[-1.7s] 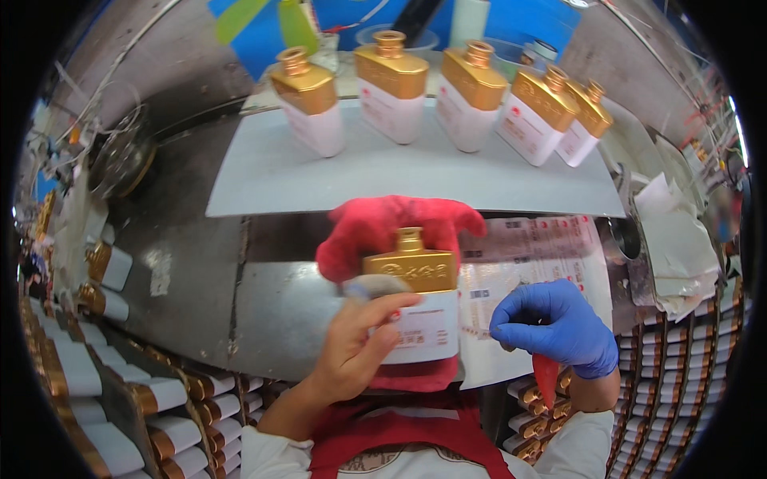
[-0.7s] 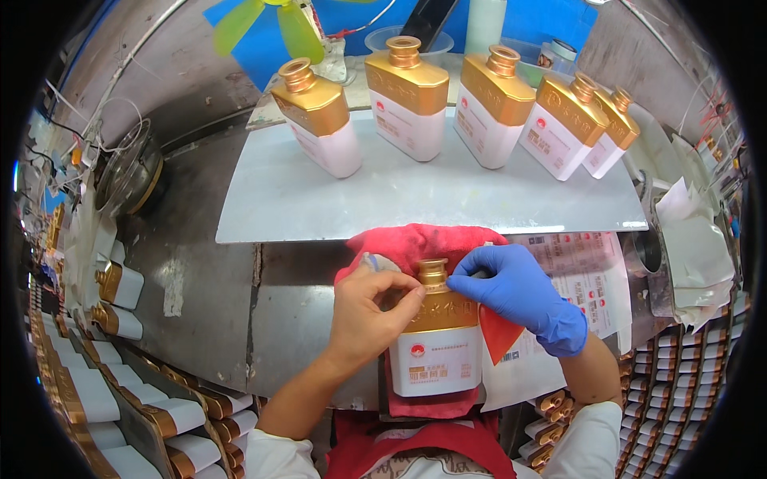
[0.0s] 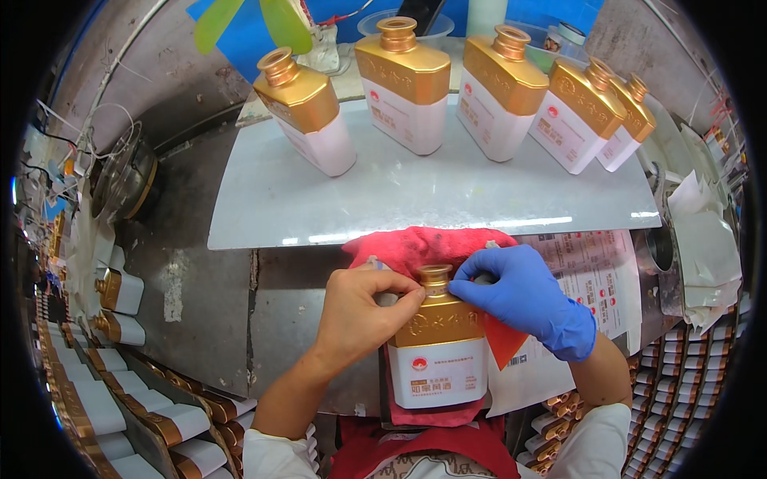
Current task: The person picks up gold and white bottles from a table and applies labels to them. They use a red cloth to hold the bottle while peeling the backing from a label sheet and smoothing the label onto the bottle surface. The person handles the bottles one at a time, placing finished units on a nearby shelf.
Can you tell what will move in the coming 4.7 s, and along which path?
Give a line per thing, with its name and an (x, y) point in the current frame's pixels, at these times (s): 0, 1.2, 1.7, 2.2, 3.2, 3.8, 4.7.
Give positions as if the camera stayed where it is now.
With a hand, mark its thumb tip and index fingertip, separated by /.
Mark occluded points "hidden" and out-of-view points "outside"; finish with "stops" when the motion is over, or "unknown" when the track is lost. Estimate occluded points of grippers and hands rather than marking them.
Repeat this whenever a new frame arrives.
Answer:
red plastic scraper: (503, 341) (504, 341) (516, 336) (461, 401) (516, 365) (517, 355) (500, 328)
left hand: (415, 293)/(413, 289) (417, 292)/(413, 287) (387, 289)/(381, 276) (417, 294)/(428, 261) (409, 413)/(367, 318) (417, 395)/(369, 316) (489, 363)/(436, 314)
right hand: (460, 286)/(462, 283) (460, 288)/(462, 286) (480, 277)/(479, 271) (457, 337)/(438, 296) (486, 298)/(486, 285) (498, 289)/(501, 265) (438, 278)/(436, 272)

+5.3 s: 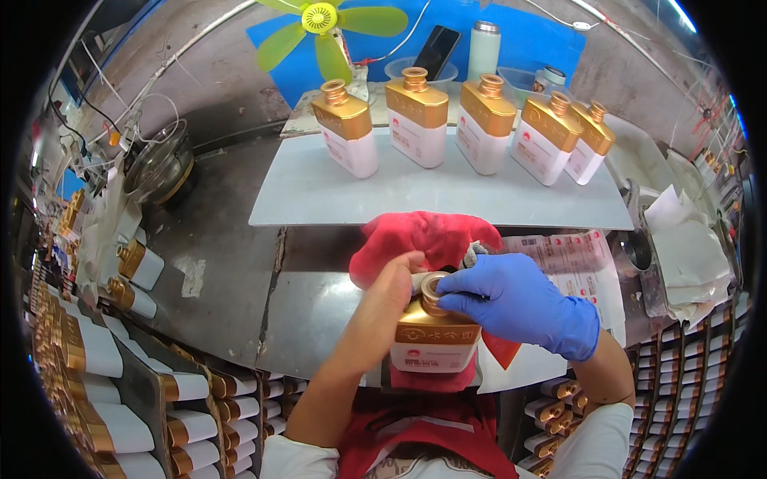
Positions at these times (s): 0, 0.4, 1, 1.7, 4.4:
gold and white bottle: (132, 298) (132, 298) (132, 298) (132, 298) (157, 297)
red plastic scraper: (501, 348) (501, 343) (523, 369) (507, 400) hidden
left hand: (402, 270)/(423, 259) (412, 356)/(423, 324) (464, 366)/(474, 325) (446, 427)/(410, 341) (176, 297)/(164, 311)
right hand: (447, 300)/(442, 290) (454, 288)/(446, 285) (464, 314)/(457, 314) (454, 345)/(451, 333) (630, 258)/(624, 243)

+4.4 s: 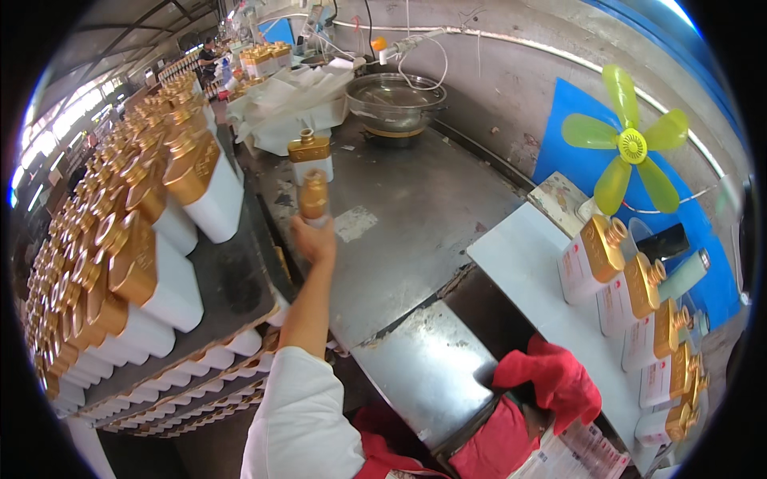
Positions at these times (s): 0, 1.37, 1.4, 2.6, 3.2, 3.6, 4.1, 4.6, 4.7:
gold and white bottle: (314, 204) (536, 422) stops
printed label with barcode: hidden hidden hidden outside (519, 443) (522, 440) (520, 437) (530, 441) (530, 441)
red plastic scraper: hidden (586, 462) (587, 459) outside outside (524, 471) outside stops
left hand: (329, 219)/(306, 217) (504, 419)/(516, 399) (503, 419)/(515, 399) outside (512, 430)/(513, 423) (515, 424)/(511, 420) (506, 426)/(524, 396) (528, 436)/(556, 406) (523, 435)/(554, 404)
right hand: outside (579, 440)/(595, 425) (579, 439)/(594, 424) outside (538, 447)/(544, 446) (544, 441)/(550, 441) (523, 455)/(555, 436) (523, 448)/(548, 431) (521, 449)/(547, 431)

